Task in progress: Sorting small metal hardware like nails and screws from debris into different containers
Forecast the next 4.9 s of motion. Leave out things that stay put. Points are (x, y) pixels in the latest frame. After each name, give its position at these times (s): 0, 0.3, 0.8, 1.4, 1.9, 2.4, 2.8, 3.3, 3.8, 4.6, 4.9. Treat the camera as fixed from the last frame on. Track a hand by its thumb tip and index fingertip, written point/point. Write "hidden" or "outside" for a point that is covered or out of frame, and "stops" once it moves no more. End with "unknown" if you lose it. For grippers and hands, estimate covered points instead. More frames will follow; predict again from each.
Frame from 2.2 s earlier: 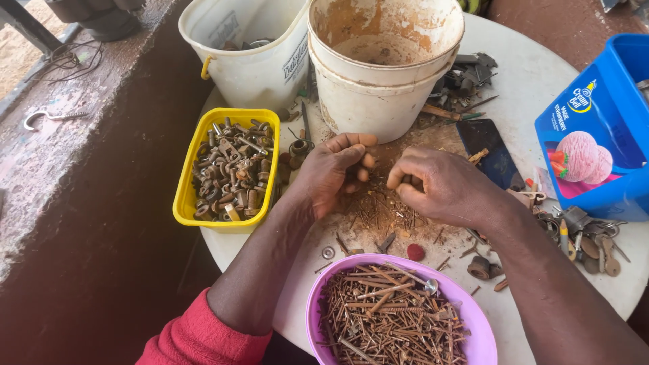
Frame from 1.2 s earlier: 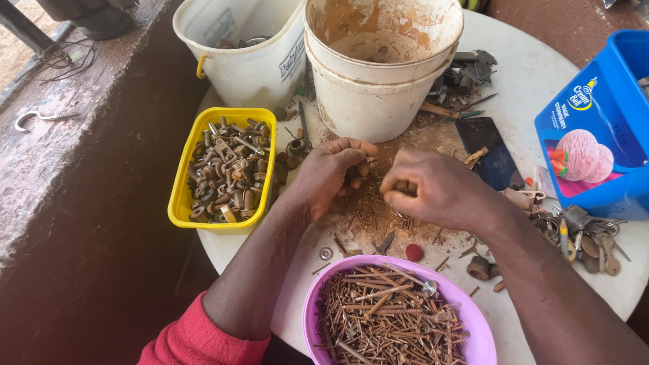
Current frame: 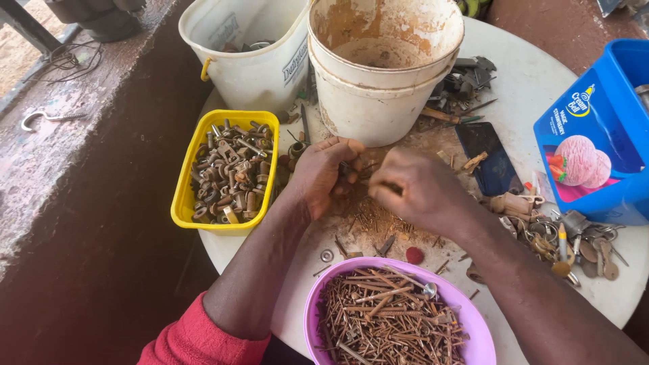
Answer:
bunch of small rusty nails: (348, 169) (347, 173) (346, 172) (345, 169) (346, 167) (344, 169) (344, 169) (362, 181) (355, 179) (351, 175) (358, 180)
left hand: (355, 150)/(361, 150) (354, 157)/(364, 151) (359, 154)/(362, 146) (355, 150)/(362, 143) (354, 149)/(362, 143) (354, 150)/(363, 141) (353, 150)/(361, 142) (371, 165)/(381, 167) (371, 162)/(380, 158) (365, 155)/(370, 147) (372, 161)/(381, 158)
right hand: (374, 182)/(373, 183) (363, 201)/(364, 201) (369, 197)/(366, 200) (365, 200)/(365, 203) (380, 185)/(371, 184) (358, 203)/(363, 200) (392, 179)/(386, 181) (381, 169)/(385, 168) (409, 170)/(403, 167) (398, 151)/(393, 146) (375, 160)/(374, 154)

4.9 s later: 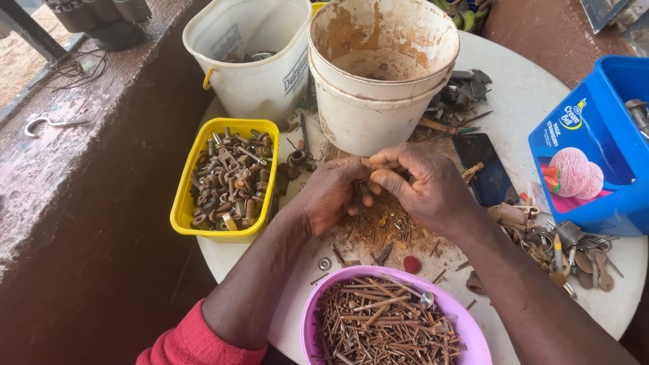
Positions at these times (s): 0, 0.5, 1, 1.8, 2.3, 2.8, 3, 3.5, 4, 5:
bunch of small rusty nails: (358, 189) (352, 191) (346, 177) (350, 181) (364, 190) (356, 187) (356, 188) (368, 189) (355, 185) (349, 180)
left hand: (372, 171)/(381, 168) (371, 173)/(372, 166) (359, 160)/(363, 153) (363, 163)/(374, 159) (373, 166)/(383, 176) (369, 173)/(378, 167) (369, 174)/(378, 168) (380, 168)/(387, 178) (368, 170)/(377, 164) (358, 164)/(369, 154)
right hand: (375, 170)/(374, 163) (396, 231)/(403, 223) (401, 200)/(396, 199) (396, 216)/(399, 225) (377, 185)/(385, 190) (410, 238)/(415, 223) (410, 232)/(416, 230) (381, 184)/(381, 184) (394, 203)/(399, 208) (357, 229)/(357, 213)

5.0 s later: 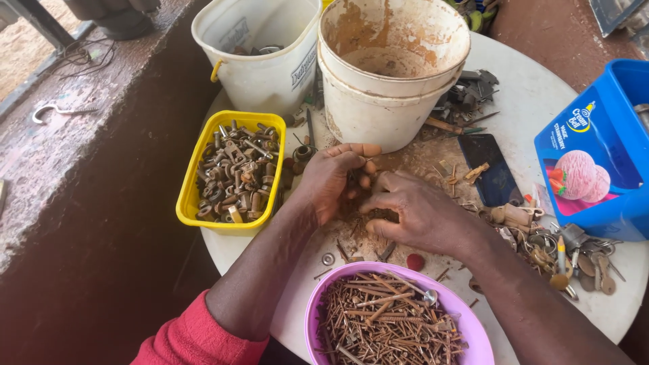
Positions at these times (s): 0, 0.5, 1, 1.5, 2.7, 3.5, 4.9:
left hand: (364, 160)/(375, 151) (359, 159)/(374, 147) (358, 159)/(374, 146) (359, 160)/(374, 147) (362, 160)/(371, 154) (375, 161)/(382, 172) (360, 157)/(370, 152)
right hand: (362, 225)/(363, 210) (401, 187)/(388, 180) (401, 203)/(389, 195) (385, 201)/(378, 203) (403, 185)/(394, 182) (377, 169)/(373, 173) (380, 187)/(381, 187)

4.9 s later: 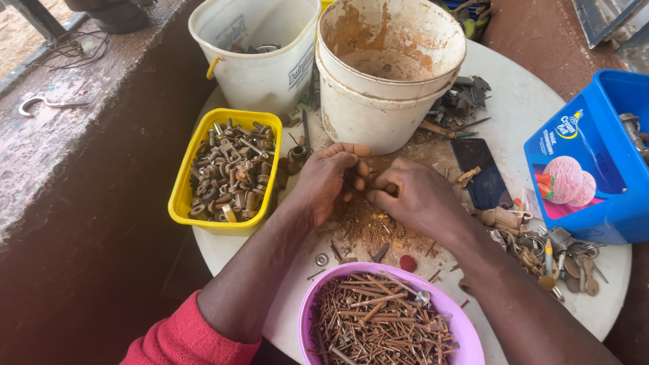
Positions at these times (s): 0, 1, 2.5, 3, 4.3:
left hand: (356, 159)/(367, 154) (374, 157)/(379, 167) (361, 154)/(370, 163) (354, 147)/(363, 157) (369, 161)/(375, 173)
right hand: (376, 189)/(376, 189) (381, 172)/(386, 166) (378, 219)/(377, 206) (394, 199)/(387, 197) (396, 187)/(388, 156)

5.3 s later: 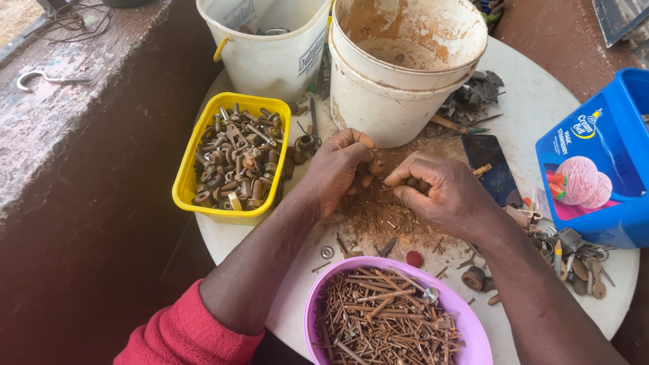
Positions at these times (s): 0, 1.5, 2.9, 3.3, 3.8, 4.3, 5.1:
bunch of small rusty nails: (362, 168) (364, 173) (368, 185) (365, 173) (356, 166) (360, 168) (355, 164)
left hand: (372, 154)/(374, 147) (380, 154)/(392, 153) (391, 165)/(392, 170) (383, 151)/(384, 152) (366, 151)/(382, 143) (374, 152)/(385, 151) (365, 140)/(375, 150)
right hand: (397, 186)/(389, 180) (386, 205)/(385, 202) (411, 181)/(411, 184) (416, 174)/(417, 173) (448, 232)/(466, 242) (446, 234)/(445, 240) (408, 149)/(410, 147)

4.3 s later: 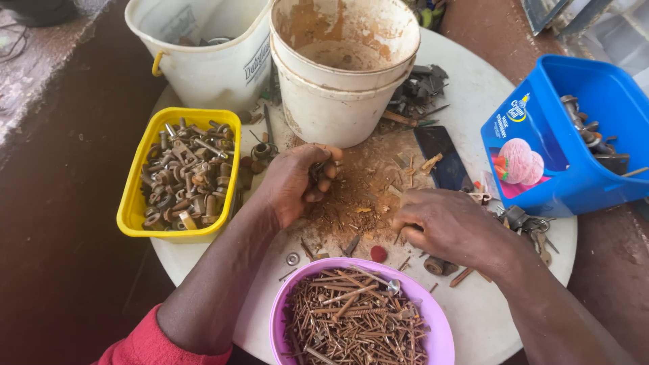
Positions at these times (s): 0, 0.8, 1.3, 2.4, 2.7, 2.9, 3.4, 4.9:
bunch of small rusty nails: (316, 172) (311, 168) (304, 155) (300, 158) (300, 158) (301, 159) (331, 184) (303, 162)
left hand: (327, 155)/(339, 153) (318, 144)/(329, 153) (303, 131)/(317, 140) (302, 131)/(313, 138) (304, 132)/(313, 139) (304, 133)/(314, 140) (341, 156)/(347, 177) (302, 138)/(315, 133)
right hand: (405, 226)/(404, 232) (357, 149)/(359, 147) (348, 196)/(344, 199) (381, 197)/(374, 193) (365, 202)/(361, 206) (374, 189)/(369, 187) (346, 174)/(346, 157) (355, 205)/(348, 201)

